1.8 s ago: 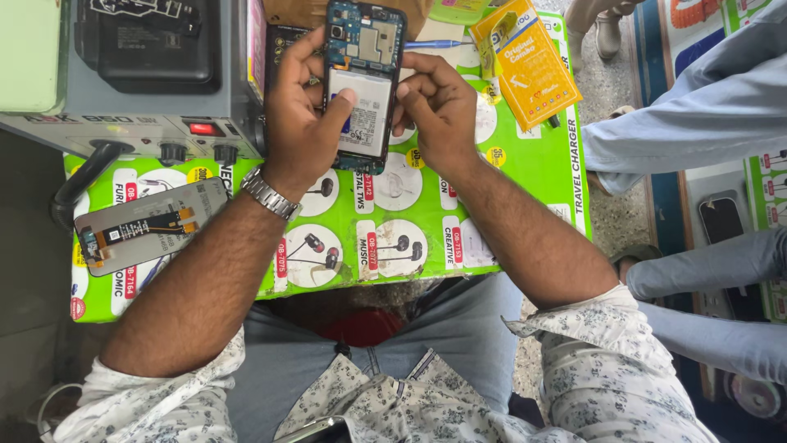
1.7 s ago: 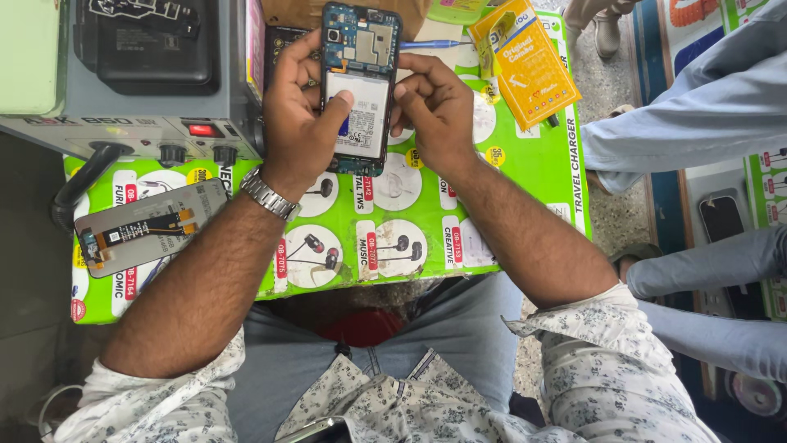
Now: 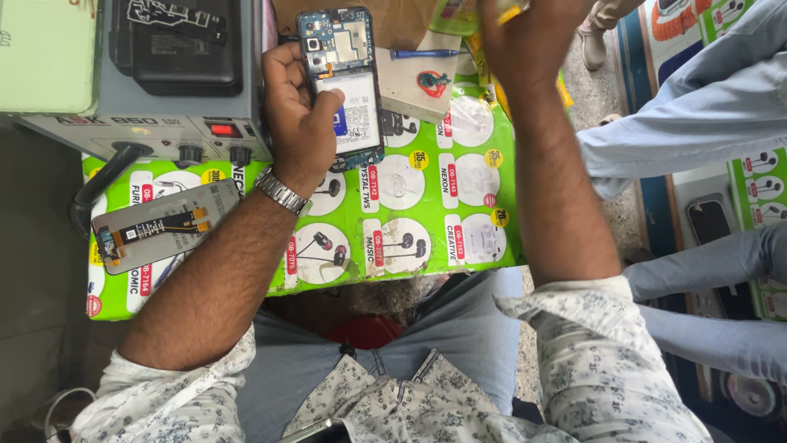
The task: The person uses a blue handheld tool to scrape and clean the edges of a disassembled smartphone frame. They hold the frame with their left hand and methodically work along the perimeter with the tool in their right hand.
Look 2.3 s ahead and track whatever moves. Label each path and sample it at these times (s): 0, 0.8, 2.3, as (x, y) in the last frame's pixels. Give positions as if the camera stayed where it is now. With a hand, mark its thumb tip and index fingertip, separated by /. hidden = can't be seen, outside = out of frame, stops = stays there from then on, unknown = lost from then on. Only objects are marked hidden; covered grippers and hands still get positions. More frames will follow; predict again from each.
disassembled smartphone frame: (341, 86) (314, 123) (348, 106)
thin blue pry tool: (422, 53) (496, 47) (418, 113)
yellow product package: (529, 55) (508, 86) (508, 86)
left hand: (334, 92)/(310, 51) (260, 78)/(325, 92) (352, 127)/(329, 56)
right hand: outside (472, 69)/(490, 55) (382, 122)/(398, 104)

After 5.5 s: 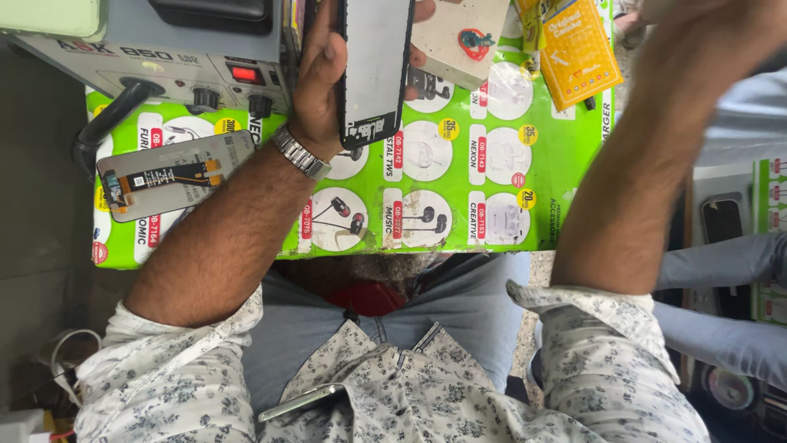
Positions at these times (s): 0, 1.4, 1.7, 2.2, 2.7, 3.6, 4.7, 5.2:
disassembled smartphone frame: (374, 59) (378, 80) (379, 82) (383, 85) (387, 85) (391, 85) stops
blue handheld rotary tool: hidden (408, 144) (408, 144) (408, 144) (408, 144) (411, 140) (414, 134) (418, 129)
left hand: (333, 52)/outside (362, 61)/(376, 22) (364, 67)/(377, 14) (374, 69)/(383, 13) (380, 73)/(394, 16) (389, 71)/(399, 18) stops
right hand: (599, 6)/outside (405, 162)/(399, 130) (405, 163)/(399, 130) (406, 162)/(400, 130) (404, 161)/(400, 128) (403, 159)/(404, 126) (408, 152)/(408, 119) (411, 148)/(413, 117)

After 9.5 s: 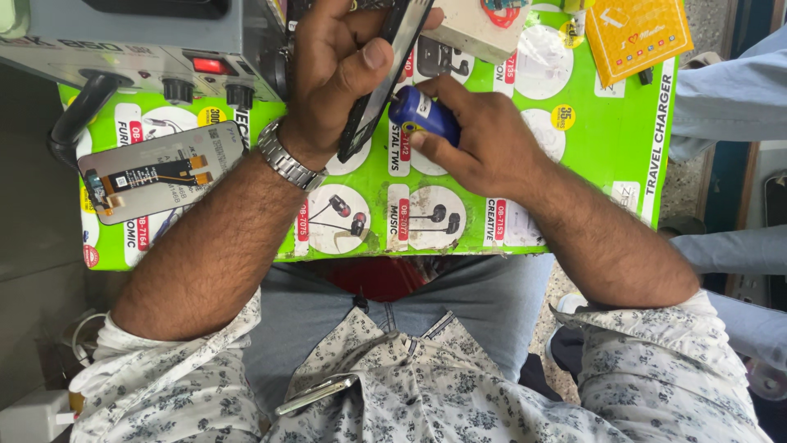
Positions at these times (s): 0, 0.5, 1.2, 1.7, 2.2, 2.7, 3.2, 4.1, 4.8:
disassembled smartphone frame: (385, 71) (385, 71) (385, 71) (387, 72) (387, 77) (393, 71) stops
blue handheld rotary tool: (424, 116) (418, 128) (424, 115) (422, 123) (435, 102) (437, 99) (448, 90) (448, 89) (442, 94)
left hand: (382, 56)/outside (381, 57)/outside (381, 58)/outside (380, 56)/outside (381, 65)/outside (400, 71)/outside (405, 78)/(425, 0) (405, 80)/(425, 2) (397, 79)/(422, 1)
right hand: (411, 143)/(416, 102) (411, 148)/(415, 107) (412, 143)/(417, 102) (414, 142)/(421, 97) (421, 127)/(430, 83) (428, 123)/(435, 76) (434, 116)/(443, 69) stops

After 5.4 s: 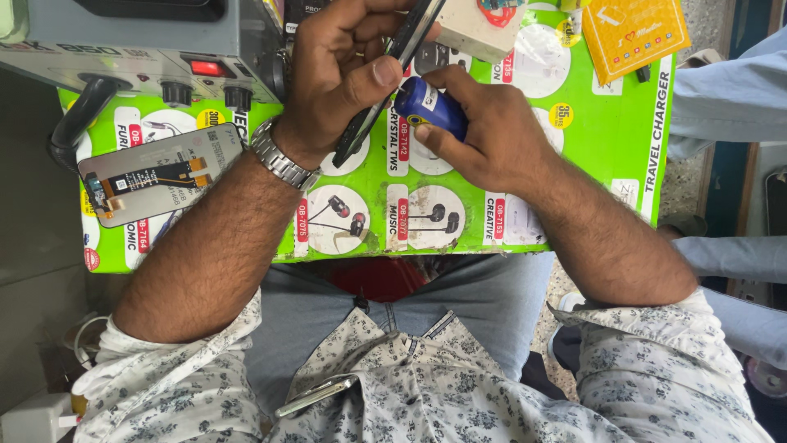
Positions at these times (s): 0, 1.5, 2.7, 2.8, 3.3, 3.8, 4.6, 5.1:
disassembled smartphone frame: (391, 74) (387, 74) (426, 54) (429, 55) (442, 50) (454, 40) (445, 41) (423, 55)
blue handheld rotary tool: (430, 107) (423, 120) (470, 122) (471, 120) (468, 122) (459, 132) (453, 114) (445, 109)
left hand: (390, 77)/(415, 2) (388, 70)/(410, 8) (409, 73)/outside (412, 72)/outside (423, 70)/outside (443, 58)/outside (442, 43)/outside (418, 58)/outside
right hand: (422, 127)/(431, 83) (412, 144)/(419, 98) (465, 149)/(468, 99) (462, 152)/(466, 103) (456, 154)/(463, 105) (454, 155)/(460, 106) (446, 139)/(451, 89) (433, 138)/(439, 93)

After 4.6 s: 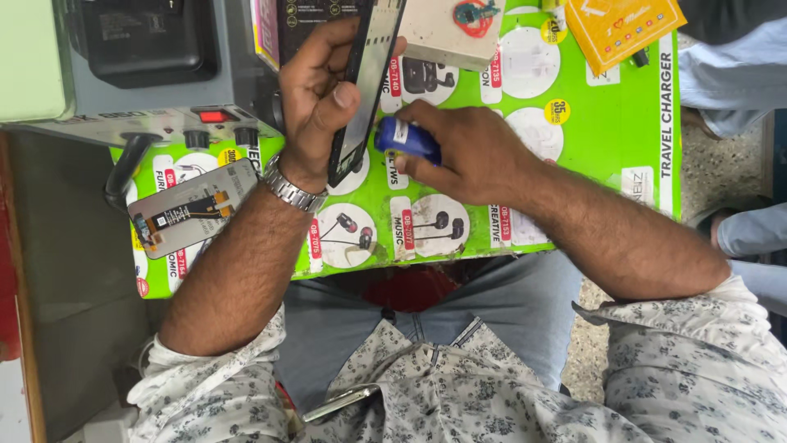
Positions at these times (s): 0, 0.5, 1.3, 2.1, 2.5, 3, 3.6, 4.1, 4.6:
disassembled smartphone frame: (366, 86) (354, 101) (356, 109) stops
blue handheld rotary tool: (408, 140) (400, 138) (412, 108) (415, 105) (415, 105) (417, 102) (420, 98) (414, 105) (415, 106)
left hand: (351, 93)/(372, 20) (339, 108)/(357, 44) (341, 125)/(371, 67) (341, 128)/(374, 71) stops
right hand: (405, 164)/(403, 119) (393, 165)/(393, 124) (403, 136)/(406, 87) (406, 129)/(411, 80) stops

